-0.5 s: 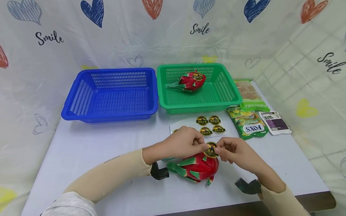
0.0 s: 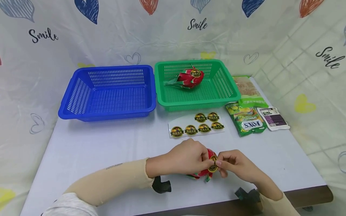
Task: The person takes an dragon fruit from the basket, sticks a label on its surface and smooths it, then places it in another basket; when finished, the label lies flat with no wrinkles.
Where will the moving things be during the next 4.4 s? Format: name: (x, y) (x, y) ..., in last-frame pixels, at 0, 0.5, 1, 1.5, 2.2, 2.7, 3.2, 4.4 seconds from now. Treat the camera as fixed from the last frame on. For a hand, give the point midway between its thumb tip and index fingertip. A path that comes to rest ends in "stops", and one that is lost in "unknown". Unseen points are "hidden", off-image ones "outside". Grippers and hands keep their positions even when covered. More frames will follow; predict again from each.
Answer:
left hand: (211, 167) (208, 165) (209, 164) (212, 169) (209, 165) (206, 161) (176, 101) (161, 84)
right hand: (223, 166) (224, 166) (221, 163) (223, 167) (224, 168) (225, 164) (205, 158) (198, 160)

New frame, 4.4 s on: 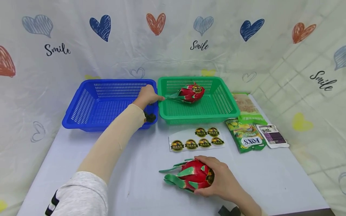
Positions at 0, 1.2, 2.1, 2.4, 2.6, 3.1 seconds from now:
red and green dragon fruit: (195, 175) (207, 106) (192, 100) (190, 105) stops
round black and gold sticker label: (210, 176) (223, 103) (205, 96) hidden hidden hidden
right hand: (198, 173) (212, 102) (199, 98) (195, 102) (195, 103) (196, 105)

